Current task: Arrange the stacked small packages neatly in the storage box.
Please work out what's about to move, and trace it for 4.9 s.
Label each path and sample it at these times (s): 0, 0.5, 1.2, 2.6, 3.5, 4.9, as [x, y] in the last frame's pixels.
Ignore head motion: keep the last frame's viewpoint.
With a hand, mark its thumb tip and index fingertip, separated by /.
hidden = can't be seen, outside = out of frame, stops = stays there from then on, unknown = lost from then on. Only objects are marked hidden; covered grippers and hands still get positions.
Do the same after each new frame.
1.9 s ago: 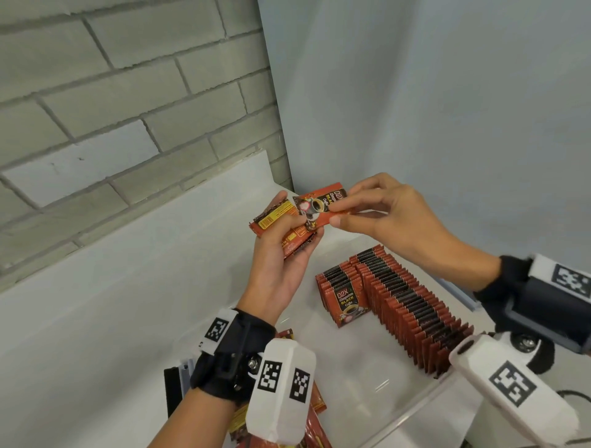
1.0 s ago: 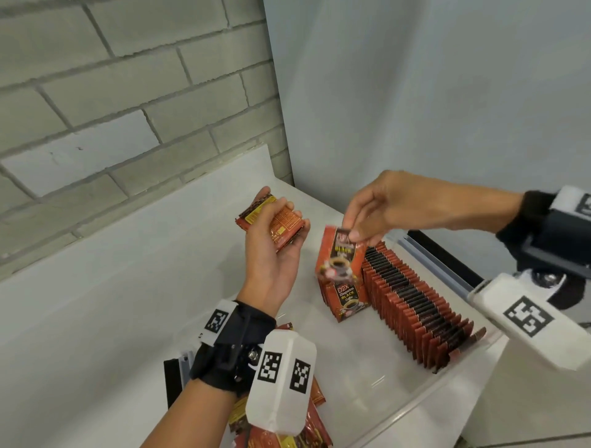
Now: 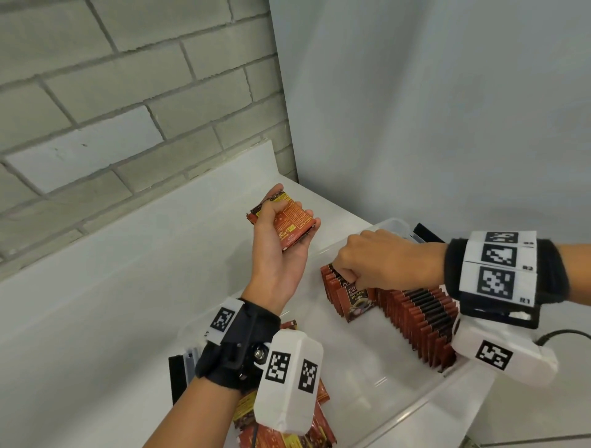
red coffee sachet: [284, 220] [292, 216] [319, 179] [345, 299] [355, 300] [359, 300]
red coffee sachet: hidden hidden [292, 224] [287, 222] [289, 224] [319, 198]
left hand: [290, 201]/[289, 188] [302, 202]/[299, 185] [284, 185]/[303, 186] [287, 188]/[290, 187] [288, 189]/[294, 188] [288, 183]/[327, 186]
right hand: [349, 277]/[347, 278] [343, 288]/[344, 269] [343, 191]/[342, 188] [355, 287]/[352, 284] [351, 279]/[343, 272] [338, 208]/[334, 196]

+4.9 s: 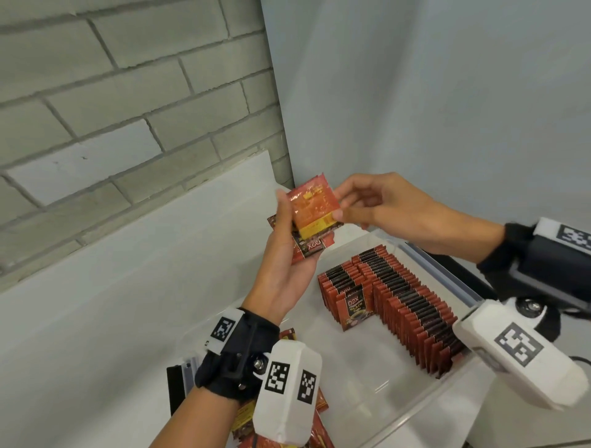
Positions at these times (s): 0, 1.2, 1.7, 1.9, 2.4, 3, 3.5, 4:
red coffee sachet: [314, 207] [338, 223] [343, 248] [362, 332] [352, 311] stops
red coffee sachet: [305, 242] [305, 237] [294, 229] [295, 230] [295, 230] [296, 231] [299, 224] [323, 206]
left hand: [284, 193]/[322, 195] [337, 227]/[336, 204] [309, 212]/[305, 202] [304, 210]/[301, 201] [302, 216]/[301, 205] [298, 207]/[300, 205] [297, 204]/[300, 199] [308, 208]/[313, 205]
right hand: [333, 216]/[329, 205] [331, 191]/[320, 190] [356, 241]/[353, 238] [365, 324]/[362, 318] [349, 302]/[342, 294] [348, 296]/[332, 281] [312, 250]/[320, 241] [339, 188]/[336, 192]

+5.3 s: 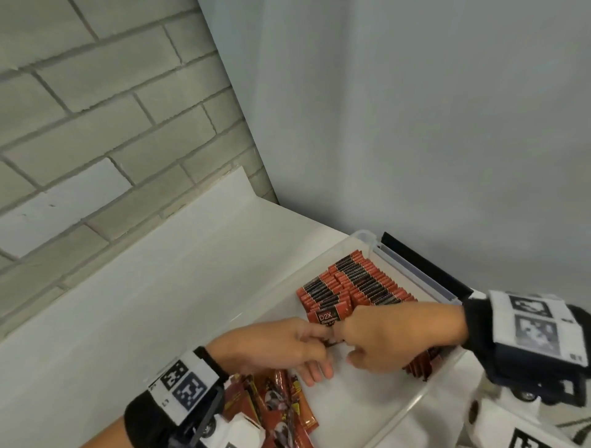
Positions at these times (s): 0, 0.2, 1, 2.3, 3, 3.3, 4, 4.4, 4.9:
left hand: [327, 354]/[347, 339] [317, 312]/[345, 290] [285, 331]/[302, 302] [300, 336]/[345, 291] [311, 352]/[333, 318] [317, 346]/[340, 317] [322, 353]/[348, 322] [274, 343]/[287, 312] [240, 441]/[248, 381]
right hand: [343, 352]/[345, 350] [337, 350]/[341, 345] [328, 352]/[324, 328] [332, 360]/[344, 352] [332, 362]/[337, 340] [329, 355]/[334, 337] [329, 353]/[331, 336] [303, 405]/[299, 374] outside/[275, 426]

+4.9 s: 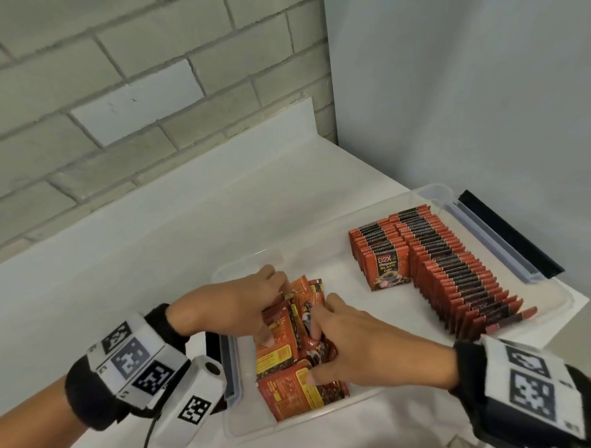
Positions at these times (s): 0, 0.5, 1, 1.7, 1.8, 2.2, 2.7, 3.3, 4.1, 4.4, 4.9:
bunch of red coffee sachets: [291, 356] [293, 354] [297, 351] [338, 271] [347, 266] [364, 257] [406, 209] [399, 198] [402, 196] [407, 198] [394, 185]
left hand: [278, 342]/[289, 298] [280, 342]/[317, 309] [288, 333]/[305, 296] [334, 250]/[338, 232] [342, 243]/[345, 224] [361, 208]/[365, 206] [424, 230]/[427, 186] [394, 192]/[406, 180] [392, 188]/[395, 172] [405, 205]/[405, 168] [368, 166]/[368, 147]
right hand: [300, 380]/[311, 339] [298, 366]/[311, 361] [300, 343]/[303, 338] [345, 259]/[342, 232] [352, 259]/[356, 221] [368, 235]/[371, 211] [435, 182]/[423, 170] [418, 209]/[426, 168] [436, 189]/[438, 192] [430, 190]/[431, 178] [442, 190]/[429, 187]

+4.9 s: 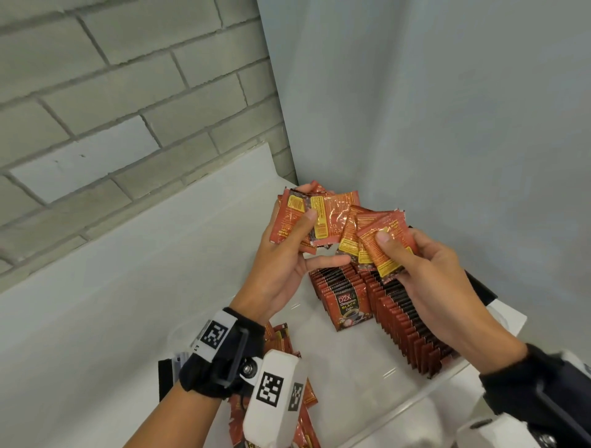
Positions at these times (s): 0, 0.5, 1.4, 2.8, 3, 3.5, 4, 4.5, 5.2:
bunch of red coffee sachets: [340, 231] [341, 231] [354, 239] [354, 249] [345, 259] [345, 259] [354, 286] [361, 284] [358, 298]
left hand: [316, 214]/[316, 194] [328, 220]/[312, 188] [333, 220]/[330, 195] [367, 242]/[368, 228] [380, 265]/[388, 238] [365, 270]/[374, 231] [381, 300]/[389, 248] [380, 273]/[361, 211] [379, 277]/[385, 262]
right hand: [383, 233]/[374, 228] [376, 241]/[362, 231] [371, 242]/[363, 226] [374, 241]/[360, 229] [363, 249]/[351, 234] [366, 259]/[382, 197] [319, 331]/[319, 260] [331, 324]/[342, 232] [331, 332]/[333, 258]

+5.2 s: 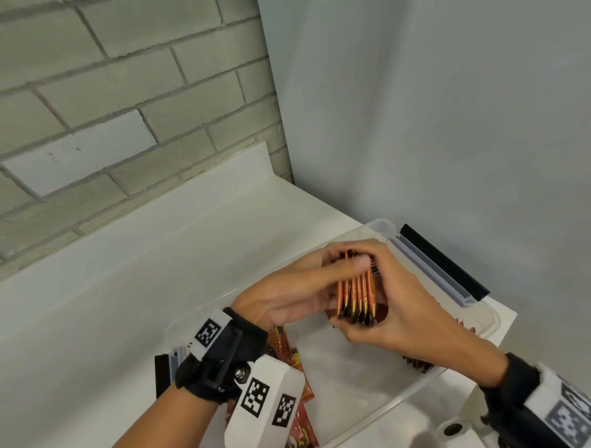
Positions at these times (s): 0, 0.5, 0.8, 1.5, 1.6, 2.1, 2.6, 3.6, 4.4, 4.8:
bunch of red coffee sachets: [356, 291] [355, 277] [346, 257] [329, 248] [320, 240] [304, 225] [293, 220] [294, 224] [313, 235] [317, 237]
red coffee sachet: hidden hidden [359, 259] [359, 237] [353, 242] [352, 239] [364, 236] [346, 306] stops
red coffee sachet: hidden hidden hidden hidden hidden hidden [298, 222] [300, 224] [324, 234] [364, 227]
left hand: [378, 270]/[383, 257] [385, 283]/[390, 276] [359, 257]/[375, 242] [344, 218]/[355, 224] [338, 228]/[346, 213] [332, 227]/[325, 192] [314, 214]/[301, 184] [305, 213]/[299, 189] [337, 234]/[327, 195] [308, 199]/[334, 206]
right hand: [330, 325]/[332, 252] [331, 315]/[333, 240] [379, 250]/[369, 215] [393, 247]/[390, 233] [384, 257]/[375, 246] [364, 264]/[357, 254] [391, 242]/[383, 237] [349, 295]/[340, 289] [358, 251]/[352, 237] [371, 241]/[372, 234]

